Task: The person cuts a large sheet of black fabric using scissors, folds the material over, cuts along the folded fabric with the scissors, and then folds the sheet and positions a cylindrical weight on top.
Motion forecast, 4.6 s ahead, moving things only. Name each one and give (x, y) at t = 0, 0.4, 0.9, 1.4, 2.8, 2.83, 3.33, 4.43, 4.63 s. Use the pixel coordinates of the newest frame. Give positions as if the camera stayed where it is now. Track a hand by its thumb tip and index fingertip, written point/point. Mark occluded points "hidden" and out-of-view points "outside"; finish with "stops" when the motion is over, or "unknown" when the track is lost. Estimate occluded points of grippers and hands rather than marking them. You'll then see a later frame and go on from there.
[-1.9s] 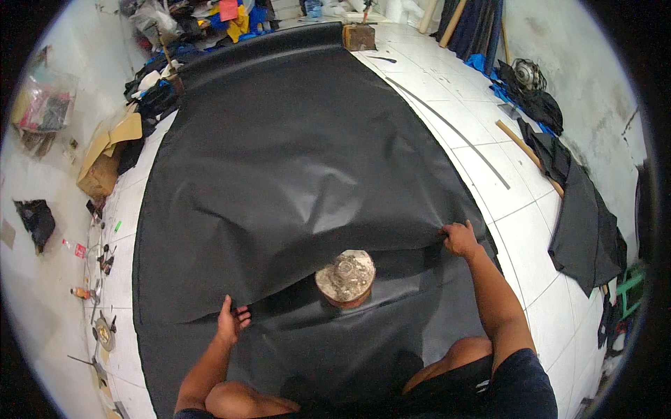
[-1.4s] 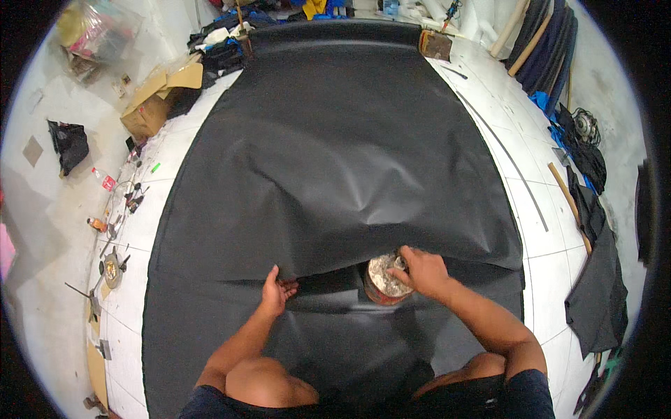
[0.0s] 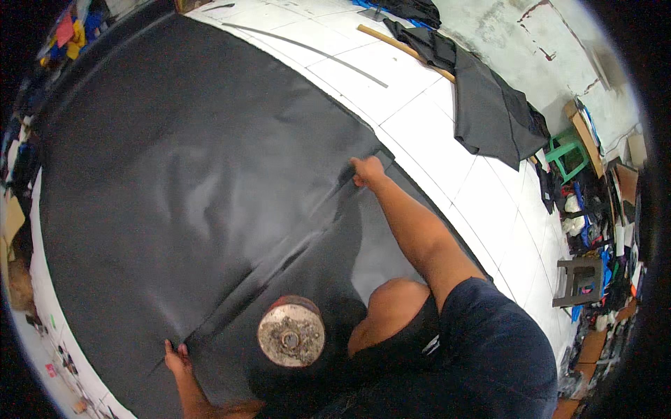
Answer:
large black fabric sheet: (194, 183) (182, 182) (193, 188) (199, 192) (201, 241) (200, 243) (185, 246) (155, 225) (160, 210)
left hand: (161, 347)/(167, 347) (162, 358)/(165, 359) (167, 364)/(172, 365) (171, 363)/(176, 366) (179, 361)/(183, 368) (177, 366)/(180, 373) (182, 355)/(185, 361) (171, 361)/(155, 364) (217, 349)/(202, 337)
right hand: (333, 164)/(343, 173) (342, 146)/(345, 160) (368, 157)/(378, 166) (372, 161)/(380, 165) (371, 161)/(379, 145) (360, 166)/(368, 149) (302, 248)/(291, 238) (308, 250)/(296, 237) (306, 253)/(294, 239)

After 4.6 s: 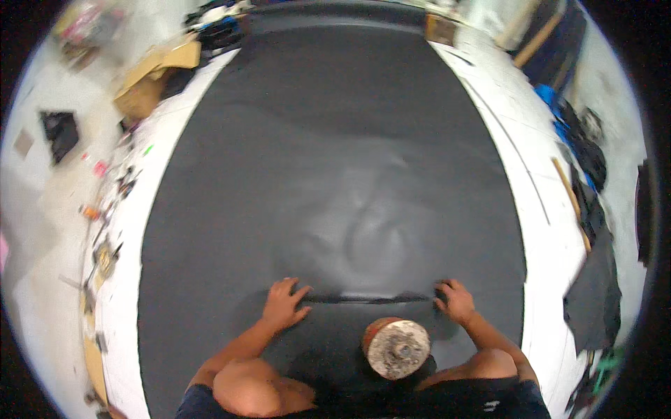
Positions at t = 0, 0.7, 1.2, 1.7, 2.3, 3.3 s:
large black fabric sheet: (341, 173) (366, 203) stops
red cylindrical can weight: (396, 348) (395, 344) (424, 278) (418, 272) stops
left hand: (306, 307)/(307, 288) (300, 297)/(310, 275) (296, 297)/(307, 272) (295, 308)/(296, 288) (508, 411)/(475, 382) (567, 104)/(552, 108)
right hand: (438, 302)/(439, 286) (397, 360)/(402, 346) (425, 281)/(437, 276) (422, 276)/(432, 265) outside (621, 277)/(617, 285)

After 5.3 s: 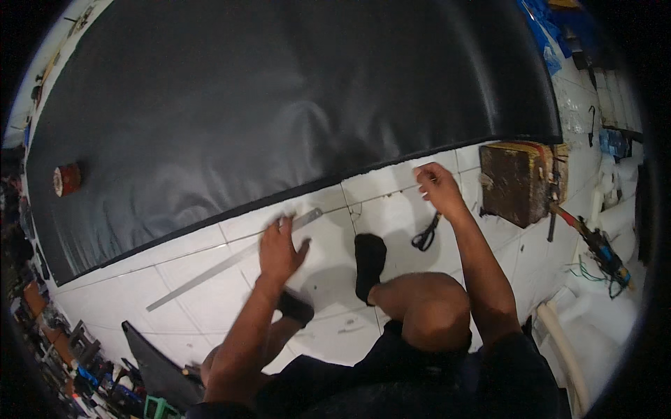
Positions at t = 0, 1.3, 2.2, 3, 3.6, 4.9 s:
large black fabric sheet: (252, 110) (186, 95) (224, 98) (226, 93) stops
black-handled scissors: (429, 230) (429, 230) (429, 230) (427, 219) (355, 220) (336, 202)
left hand: (306, 257)/(296, 229) (201, 215)/(195, 227) (198, 202)/(201, 201) (265, 195)/(248, 179) (323, 187)/(323, 171) (323, 199)/(322, 175)
right hand: (412, 180)/(414, 182) (380, 161)/(386, 165) (385, 184)/(393, 169) (413, 242)/(422, 240) (358, 238)/(358, 246) (337, 220)/(342, 224)

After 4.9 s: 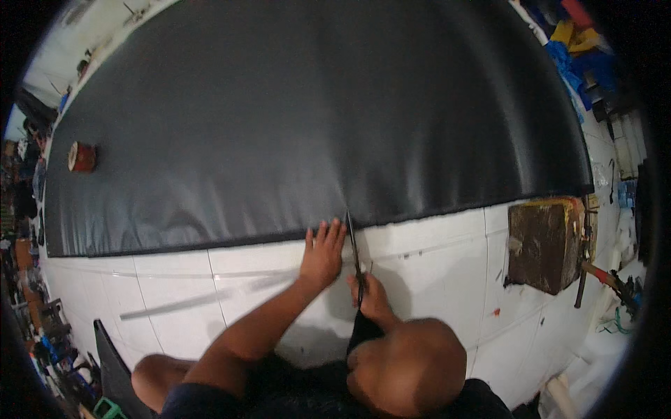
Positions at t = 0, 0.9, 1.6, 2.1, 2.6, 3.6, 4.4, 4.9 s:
black-handled scissors: (355, 257) (351, 215) (345, 166) (338, 139) (332, 99) (328, 58) (327, 66) (320, 36)
left hand: (342, 254)/(345, 227) (343, 258)/(345, 230) (342, 263)/(347, 234) (341, 269)/(346, 240) (342, 273)/(348, 243) (326, 116)/(310, 95) (336, 125)/(313, 103) (337, 132)/(314, 107)
right hand: (353, 279)/(358, 286) (348, 233)/(351, 251) (339, 179)/(345, 201) (332, 143)/(335, 168) (325, 102)/(331, 125) (314, 60)/(318, 78) (317, 63)/(322, 82) (313, 34)/(319, 48)

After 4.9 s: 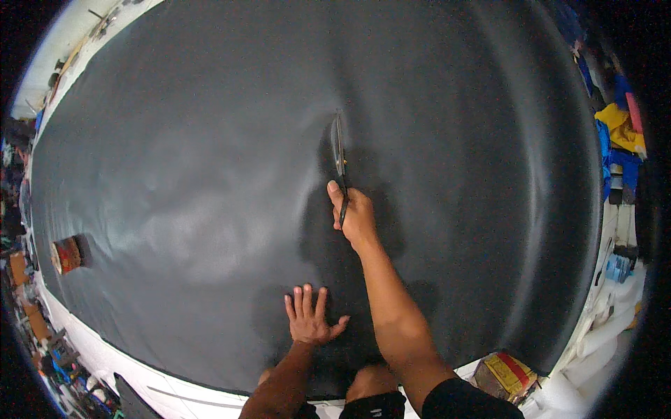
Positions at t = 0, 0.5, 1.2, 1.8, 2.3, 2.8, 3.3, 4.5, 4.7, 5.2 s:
black-handled scissors: (342, 164) (336, 94) (332, 74) (335, 54) (333, 26) (331, 21) (327, 14) (336, 3) (339, 2) outside
left hand: (347, 317)/(324, 289) (345, 319)/(324, 293) (305, 92)/(285, 73) (308, 104)/(288, 82) unknown
right hand: (333, 180)/(339, 204) (323, 100)/(330, 126) (325, 81)/(329, 109) (329, 63)/(333, 90) (326, 31)/(329, 55) (323, 26)/(328, 49) (319, 16)/(324, 39) (329, 4)/(334, 22) (330, 3)/(335, 21) outside/(321, 10)

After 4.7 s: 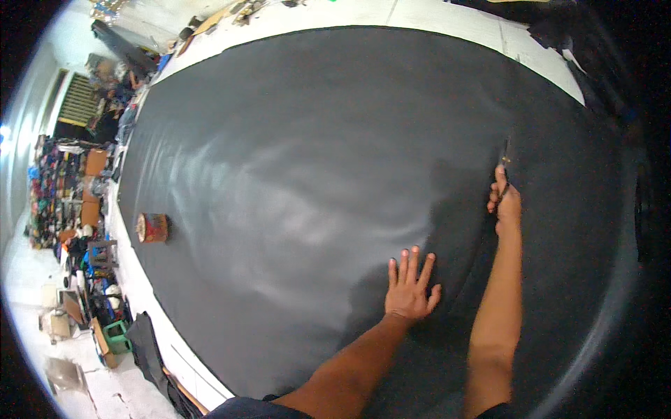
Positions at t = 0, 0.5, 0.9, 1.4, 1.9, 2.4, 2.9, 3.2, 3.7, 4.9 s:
black fabric roll with loose end: (592, 262) (592, 262) (592, 262) (592, 262) (592, 262) (592, 262) (592, 262) (592, 262) (592, 262) outside
black-handled scissors: (505, 162) (493, 135) (498, 127) (501, 86) (508, 297) (455, 398) outside outside outside outside
right hand: (498, 165)/(492, 186) (488, 136)/(485, 157) (489, 125)/(486, 148) (489, 81)/(491, 101) (480, 306)/(491, 303) (436, 397)/(449, 406) (417, 414)/(432, 413) outside outside outside

